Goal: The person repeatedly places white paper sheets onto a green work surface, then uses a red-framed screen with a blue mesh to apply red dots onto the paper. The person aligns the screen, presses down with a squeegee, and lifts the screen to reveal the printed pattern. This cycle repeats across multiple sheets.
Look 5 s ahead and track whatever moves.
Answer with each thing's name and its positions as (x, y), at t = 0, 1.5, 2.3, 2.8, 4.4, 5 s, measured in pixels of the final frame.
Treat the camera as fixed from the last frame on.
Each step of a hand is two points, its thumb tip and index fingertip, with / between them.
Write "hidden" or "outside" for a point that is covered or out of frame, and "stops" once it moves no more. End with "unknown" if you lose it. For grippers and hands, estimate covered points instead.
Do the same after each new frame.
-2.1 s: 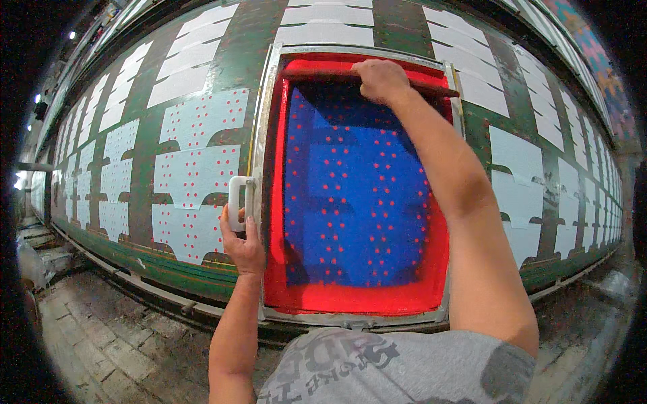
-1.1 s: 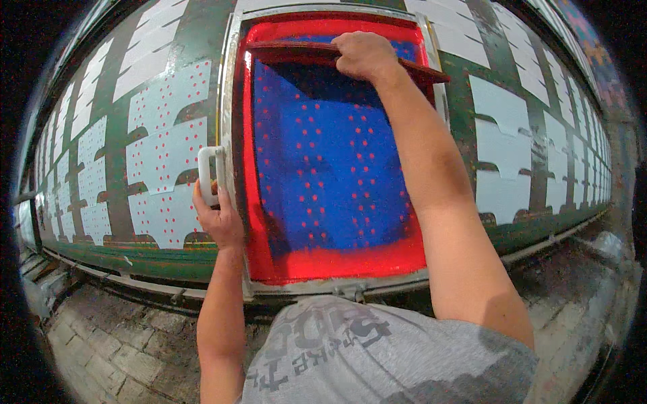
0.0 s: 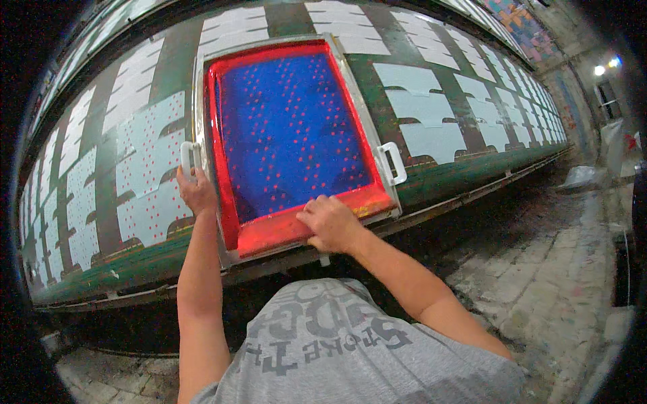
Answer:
red-bordered printing screen with blue mesh: (291, 139) (280, 137) (278, 122) stops
red ink-stained squeegee: (315, 221) (330, 214) stops
pale blue cut sheet: (407, 78) (407, 78) (407, 78) (399, 82) (395, 85) (397, 77)
left hand: (196, 167)/(179, 166) (174, 179)/(166, 171) (184, 147)/(179, 143) (363, 90)/(363, 83) (360, 66)/(354, 68) (367, 77)/(365, 74)
right hand: (308, 237)/(306, 219) (393, 186)/(401, 167) (444, 133)/(447, 136) (428, 84)/(429, 80) (424, 69)/(424, 67) (436, 96)/(435, 94)

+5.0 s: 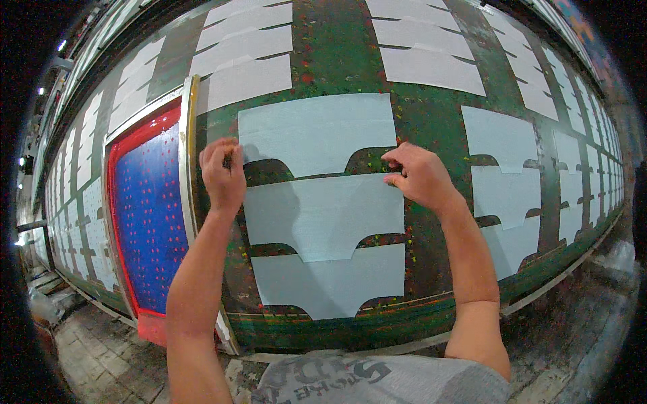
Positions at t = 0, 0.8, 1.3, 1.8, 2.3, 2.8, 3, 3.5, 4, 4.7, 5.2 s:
red-bordered printing screen with blue mesh: (150, 210) (150, 210) (150, 210) (150, 210) (150, 210) (150, 210) (150, 210) (150, 210) (150, 210) (167, 225) (170, 219)
left hand: (239, 149)/(234, 145) (255, 184)/(250, 185) (273, 188)/(247, 163) (424, 225)/(410, 170) (288, 221)/(253, 185) (287, 158)/(260, 128) (288, 159)/(259, 129) (223, 202)/(223, 189) (111, 256)/(103, 253) (119, 246)/(122, 247) (106, 242)/(114, 243)
right hand: (388, 170)/(392, 162) (396, 172)/(394, 164) (392, 170)/(395, 160) (421, 158)/(419, 149) (409, 146)/(416, 133) (319, 134)/(334, 100) (357, 113)/(379, 84) (371, 112)/(388, 98) (254, 278)/(256, 261) (226, 299)/(240, 278) (241, 296)/(257, 271)

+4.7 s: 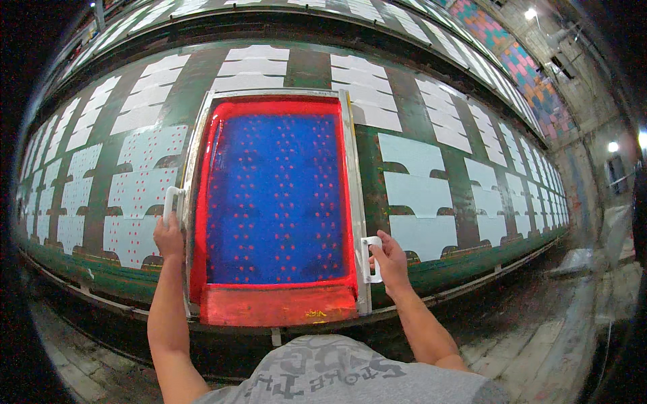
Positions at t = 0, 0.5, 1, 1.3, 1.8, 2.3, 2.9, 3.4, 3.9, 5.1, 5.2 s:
red-bordered printing screen with blue mesh: (276, 197) (301, 187) (383, 189) (401, 196) (406, 198) (398, 201) (398, 205) (402, 207) (401, 203) stops
red ink-stained squeegee: (278, 305) (278, 305) (278, 305) (278, 305) (278, 305) (278, 305) (422, 278) (434, 281) (431, 270) (404, 124) (404, 123)
left hand: (171, 212)/(167, 218) (177, 192)/(181, 201) (281, 189)/(281, 196) (317, 199)/(319, 210) (323, 210)/(322, 219) (328, 210)/(323, 221) (338, 192)/(327, 183) (341, 190)/(330, 181) (341, 192)/(332, 184) (342, 204)/(333, 193) (342, 203)/(333, 192)
right hand: (371, 247)/(377, 233) (397, 233)/(401, 219) (452, 234)/(455, 224) (465, 237)/(468, 228) (473, 237)/(473, 228) (463, 261)/(467, 246) (449, 285)/(444, 275) (442, 284)/(435, 275) (440, 269)/(433, 260) (413, 127)/(402, 119) (414, 127)/(402, 119)

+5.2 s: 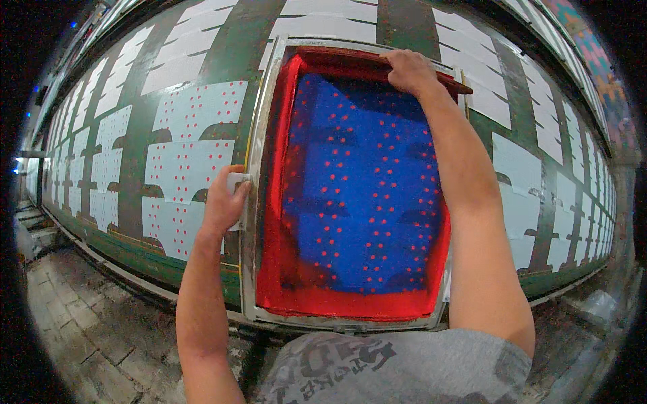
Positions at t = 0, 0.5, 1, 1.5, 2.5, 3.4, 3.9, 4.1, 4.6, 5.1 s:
red-bordered printing screen with blue mesh: (356, 180) (360, 185) (366, 177) (370, 178) (342, 166) (372, 167) stops
red ink-stained squeegee: (384, 64) (385, 94) (367, 227) (352, 319) (363, 312) stops
left hand: (247, 184)/(240, 168) (247, 180)/(239, 167) (251, 168)/(242, 152) (244, 169)/(234, 154) (215, 183)/(201, 177) (225, 184)/(225, 171) (479, 180)/(479, 177) (494, 185)/(496, 179) (481, 151)/(485, 140) (482, 138)/(480, 137)
right hand: (397, 70)/(382, 58) (398, 97)/(381, 88) (387, 220)/(370, 206) (363, 304)/(358, 293) (455, 327)/(459, 320) (526, 266)/(531, 269) (538, 178)/(535, 168) (538, 171)/(535, 157) (535, 171)/(537, 168) (535, 161)/(535, 159)

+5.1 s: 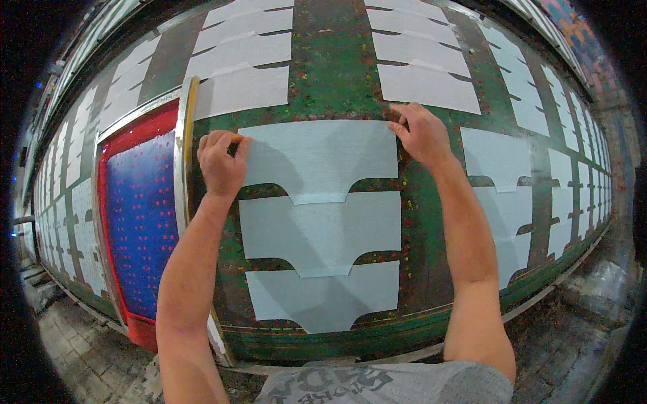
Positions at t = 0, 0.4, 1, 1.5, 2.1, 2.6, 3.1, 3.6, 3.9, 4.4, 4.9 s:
left hand: (244, 140)/(238, 141) (244, 140)/(240, 131) (243, 132)/(237, 133) (244, 125)/(235, 128) (302, 193)/(282, 148) (345, 268)/(340, 226) (255, 211)/(251, 196) (254, 210)/(250, 198) (255, 210)/(251, 196) (252, 201)/(248, 199) (252, 196)/(246, 195)
right hand: (388, 126)/(395, 122) (386, 128)/(393, 124) (395, 116)/(398, 122) (390, 107)/(395, 112) (414, 155)/(416, 147) (394, 197)/(397, 182) (387, 198)/(397, 192) (389, 199)/(396, 193) (387, 202)/(394, 197) (395, 194)/(401, 192) (392, 184)/(397, 183)

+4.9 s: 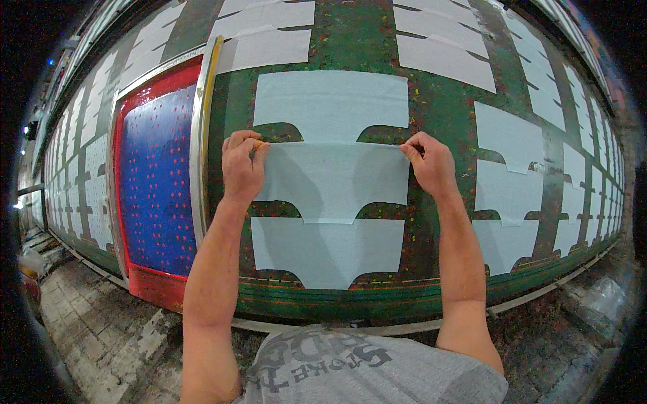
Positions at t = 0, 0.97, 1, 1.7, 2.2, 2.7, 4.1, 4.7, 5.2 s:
red-bordered printing screen with blue mesh: (159, 175) (159, 175) (159, 175) (159, 175) (196, 169) (181, 174) (310, 169) (325, 154) (331, 164)
red ink-stained squeegee: (159, 288) (159, 288) (159, 288) (159, 288) (159, 288) (159, 288) (159, 288) (159, 288) (325, 299)
left hand: (265, 147)/(260, 145) (325, 197)/(303, 150) (313, 195)/(288, 152) (151, 226)/(147, 222) (114, 207)/(110, 205) (119, 201)/(121, 203) (170, 203)/(185, 208) (186, 199)/(191, 205) (202, 203)/(197, 204)
right hand: (403, 145)/(408, 146) (446, 142)/(438, 134) (447, 141)/(439, 134) (448, 132)/(443, 126) (250, 264)/(257, 241) (221, 267)/(242, 243) (423, 274)/(445, 247) (402, 300)/(426, 284) (350, 334)/(340, 324)

